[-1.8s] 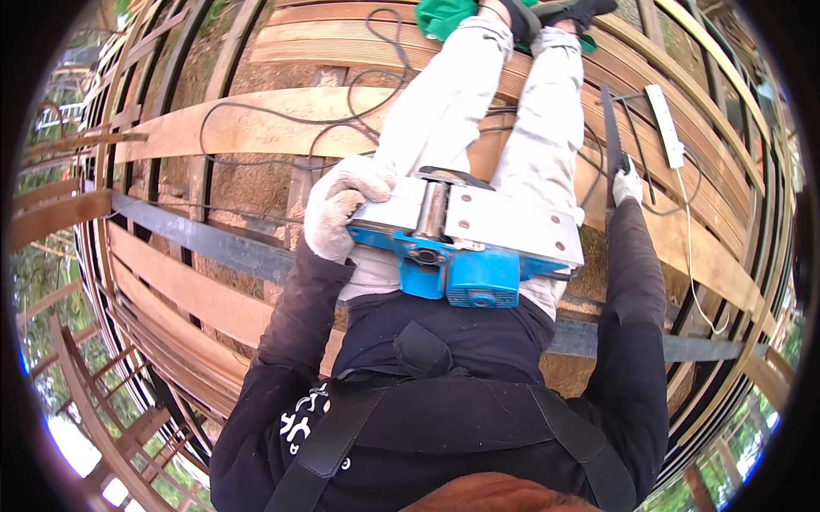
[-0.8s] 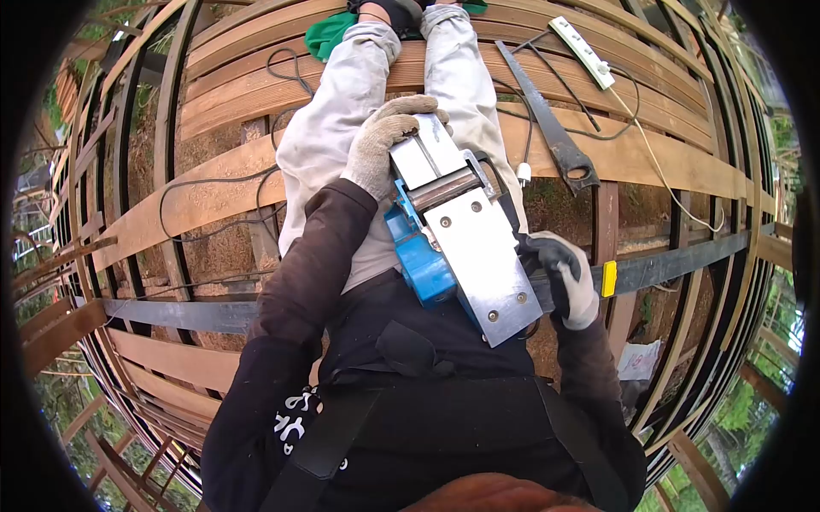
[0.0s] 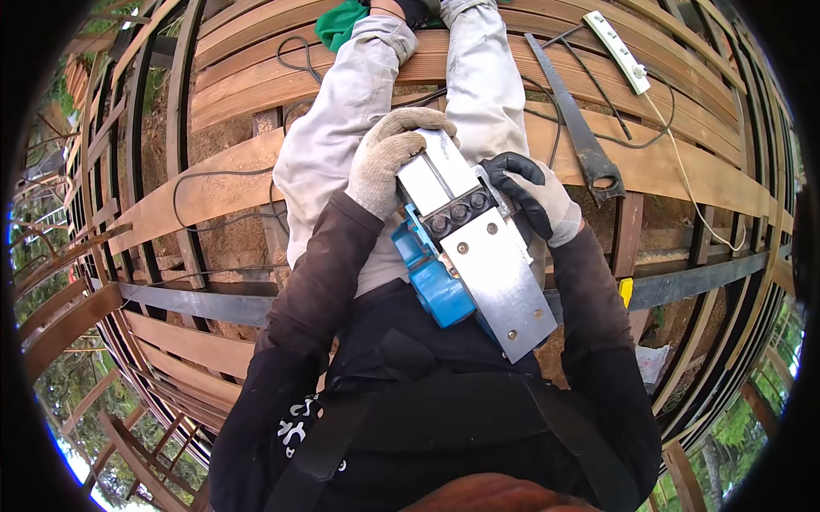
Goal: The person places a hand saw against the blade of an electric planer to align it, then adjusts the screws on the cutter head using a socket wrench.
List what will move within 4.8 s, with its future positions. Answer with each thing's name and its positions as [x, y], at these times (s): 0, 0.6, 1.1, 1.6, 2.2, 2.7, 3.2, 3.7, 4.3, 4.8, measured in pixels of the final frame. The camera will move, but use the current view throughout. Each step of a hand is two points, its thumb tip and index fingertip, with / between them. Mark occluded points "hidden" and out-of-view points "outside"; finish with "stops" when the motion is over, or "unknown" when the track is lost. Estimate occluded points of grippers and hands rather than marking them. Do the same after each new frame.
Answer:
blue electric planer: [469, 246] [478, 216] [465, 230] [459, 241] [450, 248] [445, 250] [447, 248] [448, 245] [437, 268] [440, 286]
black T-handle socket wrench: [598, 84] [583, 68] [640, 49] [685, 165] [618, 189] [572, 165] [566, 163] [578, 167] [573, 235] [605, 211]
left hand: [419, 143]/[442, 123] [420, 130]/[436, 114] [410, 138]/[429, 127] [390, 150]/[409, 134] [381, 155]/[400, 137] [380, 156]/[398, 137] [382, 156]/[398, 136] [384, 160]/[400, 138] [375, 189]/[386, 160] [383, 207]/[396, 178]
right hand: [501, 176]/[485, 174] [606, 102]/[610, 84] [628, 79]/[622, 75] unknown

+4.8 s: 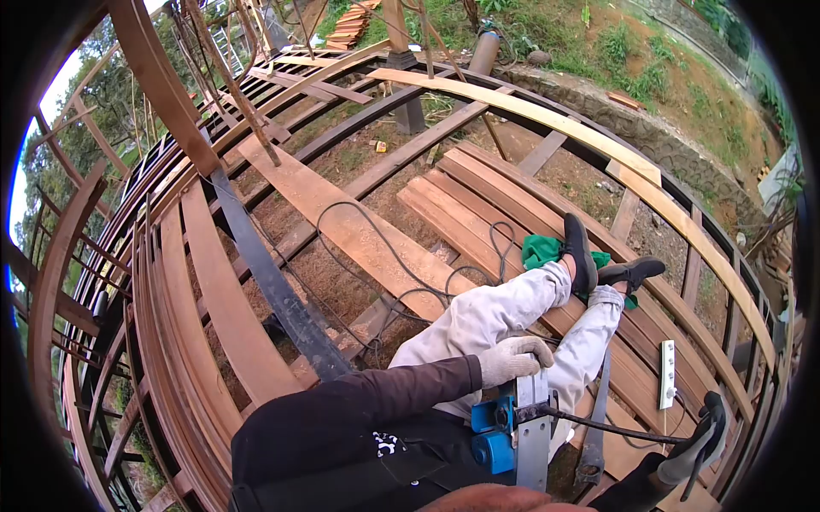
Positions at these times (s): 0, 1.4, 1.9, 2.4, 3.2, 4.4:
right hand: [713, 425]/[720, 400] [722, 459]/[728, 405] [696, 441]/[722, 389] [713, 421]/[718, 409] [712, 394]/[714, 365] [702, 444]/[720, 410]

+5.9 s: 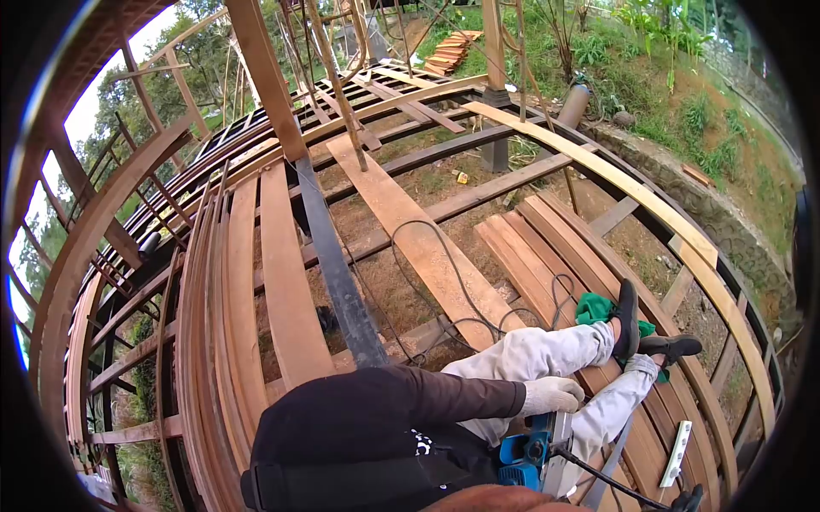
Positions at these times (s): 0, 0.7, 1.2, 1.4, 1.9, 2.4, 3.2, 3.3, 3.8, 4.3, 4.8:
blue electric planer: [541, 457] [533, 479] [552, 462] stops
black T-handle socket wrench: [618, 485] [600, 510] [627, 503] [622, 499] [610, 494] outside [615, 491] [612, 494] [612, 489] [607, 496] [604, 503]
left hand: [573, 406]/[580, 400] [565, 432]/[579, 419] [577, 414]/[589, 409] [577, 413]/[589, 407] [577, 412]/[588, 408] [569, 419]/[582, 411] [573, 410]/[585, 404] stops
right hand: [699, 501]/[704, 486] outside unknown

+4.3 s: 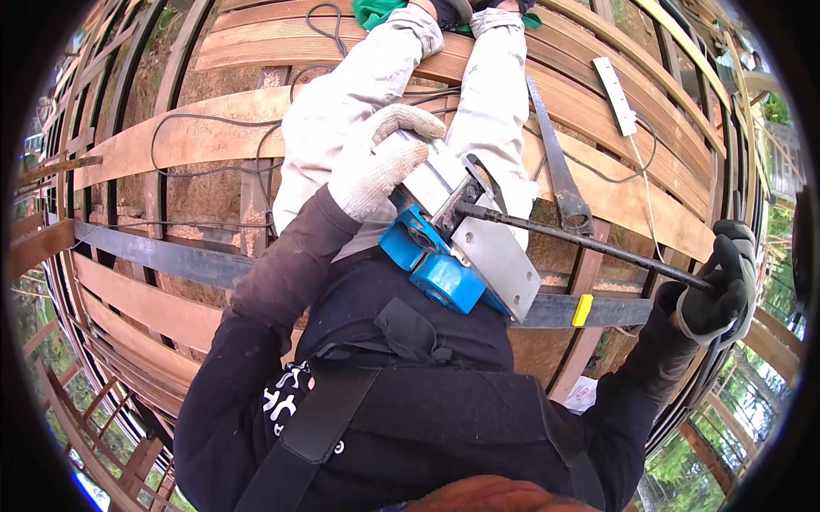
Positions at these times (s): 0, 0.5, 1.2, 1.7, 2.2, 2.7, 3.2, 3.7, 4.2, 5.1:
black T-handle socket wrench: [592, 242] [596, 255] [599, 227] [611, 212] [612, 205] [586, 221] [585, 249] [600, 244] [578, 244] [581, 238]
left hand: [421, 155]/[433, 132] [424, 154]/[435, 134] [413, 150]/[422, 134] [412, 151]/[422, 136] [422, 151]/[431, 134] [413, 158]/[420, 137] [431, 178]/[438, 163] [425, 140]/[432, 128] stops
right hand: [737, 289]/[718, 232] [747, 307]/[745, 261] [740, 253]/[745, 222] [725, 272]/[748, 192] [758, 222]/[764, 180] [723, 262]/[711, 213] [712, 273]/[688, 257] [739, 290]/[733, 265] [696, 297]/[699, 268] [710, 281]/[722, 245]

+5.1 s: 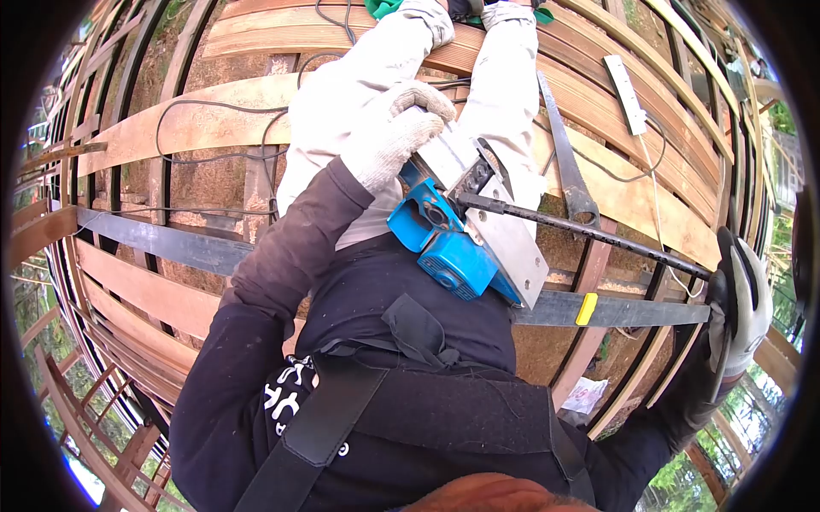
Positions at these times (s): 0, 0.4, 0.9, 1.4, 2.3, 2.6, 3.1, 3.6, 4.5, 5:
blue electric planer: [466, 220] [463, 225] [465, 228] [470, 229] [454, 217] [458, 221] [462, 220] [453, 215] [451, 222] [458, 237]
black T-handle socket wrench: [592, 232] [593, 226] [582, 265] [606, 275] [584, 216] [592, 232] [594, 242] [602, 213] [593, 218] [627, 210]
left hand: [433, 125]/[445, 118] [436, 128]/[447, 118] [438, 140]/[450, 127] [439, 132]/[445, 121] [421, 128]/[430, 118] [424, 140]/[433, 125] [432, 142]/[439, 130] [416, 132]/[424, 119] [424, 142]/[429, 132] [422, 136]/[429, 124]
right hand: [721, 282]/[733, 245] [728, 275]/[731, 233] [709, 332]/[706, 296] [739, 354]/[742, 295] [719, 271]/[723, 238] [741, 294]/[723, 238] [739, 305]/[740, 262] [759, 309]/[748, 221] [740, 278]/[724, 225] [756, 231]/[749, 181]

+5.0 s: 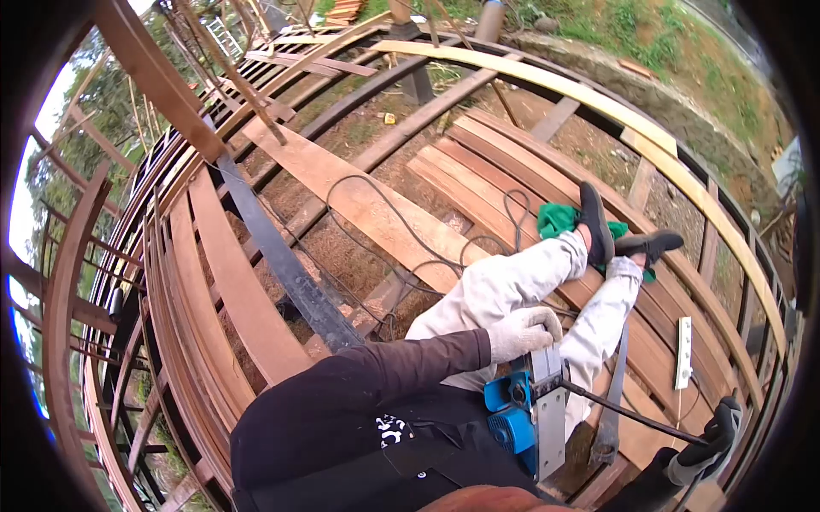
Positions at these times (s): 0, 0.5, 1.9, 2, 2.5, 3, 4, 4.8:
blue electric planer: [534, 410] [533, 398] [544, 402] [537, 405] [557, 412] [575, 362] [561, 386] [549, 392]
black T-handle socket wrench: [638, 417] [658, 407] [649, 383] stops
left hand: [548, 343]/[554, 339] [548, 337]/[550, 332] [551, 350]/[565, 339] [550, 356]/[563, 347] [593, 348]/[610, 325] [530, 347]/[549, 342] [561, 322]/[575, 317] [574, 338]/[584, 323]
right hand: [723, 430]/[728, 401] [664, 454]/[651, 439] [535, 462]/[578, 401] [518, 470]/[576, 410] [528, 471]/[584, 423] [560, 434]/[572, 388] [522, 450]/[585, 421] [585, 394]/[583, 375]

